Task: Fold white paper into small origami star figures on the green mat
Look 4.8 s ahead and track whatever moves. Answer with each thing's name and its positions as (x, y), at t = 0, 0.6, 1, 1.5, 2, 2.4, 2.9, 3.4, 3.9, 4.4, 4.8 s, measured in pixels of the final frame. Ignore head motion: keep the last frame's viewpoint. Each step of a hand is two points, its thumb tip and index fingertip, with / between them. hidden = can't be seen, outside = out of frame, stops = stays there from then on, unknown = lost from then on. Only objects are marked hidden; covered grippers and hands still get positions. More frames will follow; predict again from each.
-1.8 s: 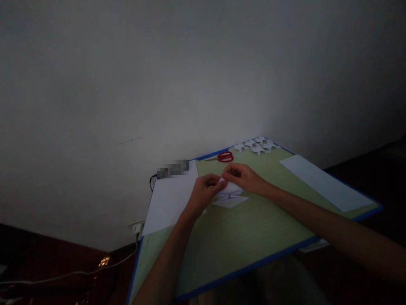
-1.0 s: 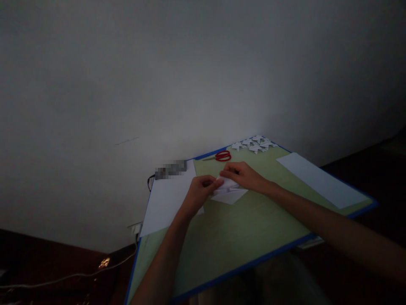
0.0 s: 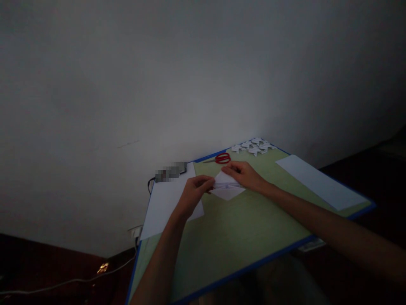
folded white origami paper: (226, 186) (226, 187) (226, 187) (226, 188) (225, 189) (219, 183) (221, 178) (216, 180) (214, 180) (213, 181) (219, 187)
left hand: (215, 180)/(217, 183) (216, 182)/(216, 180) (217, 182)/(217, 179) (217, 179)/(217, 179) (216, 178)/(216, 182) (210, 176)/(210, 179) (217, 179)/(215, 178) (215, 177)/(208, 177) (208, 172)/(208, 171) (205, 172)/(207, 172) (210, 174)/(211, 177)
right hand: (222, 168)/(227, 176) (217, 179)/(218, 177) (217, 178)/(218, 177) (218, 175)/(218, 177) (216, 177)/(217, 179) (218, 170)/(221, 175) (220, 167)/(221, 166) (216, 173)/(213, 179) (216, 183)/(218, 190) (217, 178)/(221, 190) (214, 182)/(215, 183)

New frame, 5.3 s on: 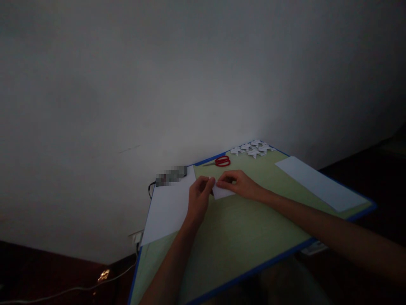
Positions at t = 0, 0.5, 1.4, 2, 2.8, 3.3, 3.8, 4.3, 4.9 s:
folded white origami paper: (221, 191) (218, 194) (217, 178) (217, 180) (219, 174) (221, 172) (220, 172) (220, 173) (218, 176)
right hand: (216, 185)/(219, 187) (217, 197)/(217, 189) (218, 183)/(219, 182) (220, 175)/(221, 177) (222, 171)/(223, 171) (225, 169)/(225, 170) (225, 169)/(225, 169) (225, 169)/(225, 170) (222, 173)/(224, 174)

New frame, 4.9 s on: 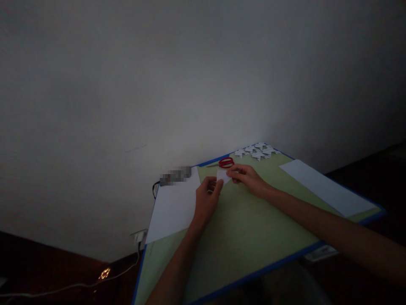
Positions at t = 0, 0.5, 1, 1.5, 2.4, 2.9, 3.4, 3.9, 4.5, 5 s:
folded white origami paper: (223, 176) (222, 182) (223, 184) (222, 187) (220, 178) (220, 178) (220, 179) (222, 181) (220, 184) (220, 179)
left hand: (223, 181)/(220, 183) (222, 183)/(220, 186) (221, 181)/(220, 187) (217, 181)/(217, 184) (224, 183)/(215, 174) (223, 183)/(215, 173) (224, 183)/(221, 179) (221, 179)/(220, 180) (211, 174)/(212, 176) (210, 173)/(217, 175)
right hand: (227, 173)/(228, 175) (224, 181)/(223, 180) (223, 186)/(223, 183) (222, 184)/(224, 187) (226, 175)/(224, 175) (225, 178)/(221, 172) (225, 177)/(225, 173) (226, 175)/(224, 171) (225, 194)/(217, 174) (224, 179)/(222, 171)

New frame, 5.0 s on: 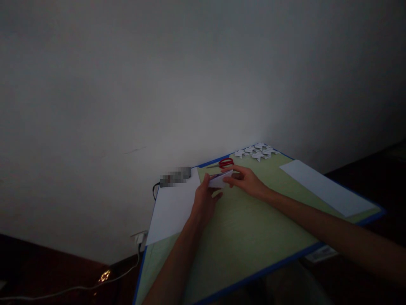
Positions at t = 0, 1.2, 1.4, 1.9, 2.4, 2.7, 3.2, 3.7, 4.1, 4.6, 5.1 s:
folded white origami paper: (219, 180) (216, 183) (216, 183) (215, 184) (216, 181) (220, 183) (222, 185) (222, 187) stops
left hand: (209, 174)/(217, 176) (215, 178)/(215, 183) (216, 178)/(217, 182) (217, 179)/(217, 184) (218, 181)/(216, 180) (224, 186)/(218, 183) (228, 186)/(220, 180) (228, 187)/(221, 181) (228, 186)/(223, 181) (226, 186)/(225, 181) (229, 188)/(226, 183)
right hand: (224, 180)/(221, 173) (228, 185)/(219, 177) (228, 185)/(219, 177) (226, 184)/(219, 179) (224, 180)/(224, 183) (224, 179)/(225, 182) stops

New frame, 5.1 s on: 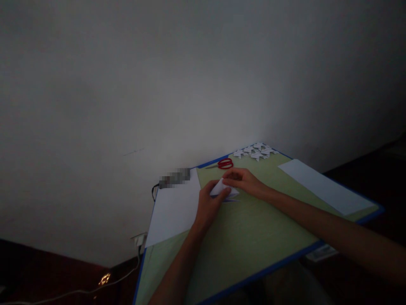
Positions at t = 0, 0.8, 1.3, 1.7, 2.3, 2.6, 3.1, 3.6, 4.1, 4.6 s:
left hand: (229, 188)/(226, 183) (228, 188)/(227, 184) (230, 189)/(229, 187) (226, 185)/(224, 184) (220, 181)/(222, 182) stops

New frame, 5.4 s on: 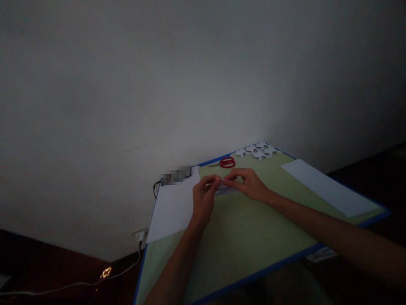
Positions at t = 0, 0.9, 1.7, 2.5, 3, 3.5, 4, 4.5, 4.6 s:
left hand: (221, 180)/(221, 180) (219, 179)/(217, 181) (219, 179)/(217, 180) (218, 179)/(217, 180) (220, 179)/(218, 180) (225, 183)/(222, 183) (224, 186)/(224, 187) (225, 191)/(224, 193) (225, 191)/(224, 193)
right hand: (223, 183)/(224, 183) (222, 188)/(222, 182) (223, 184)/(221, 183) (223, 190)/(225, 191) (225, 188)/(227, 191) (225, 179)/(225, 184) (225, 183)/(226, 185) (229, 190)/(231, 188) (229, 189)/(231, 188)

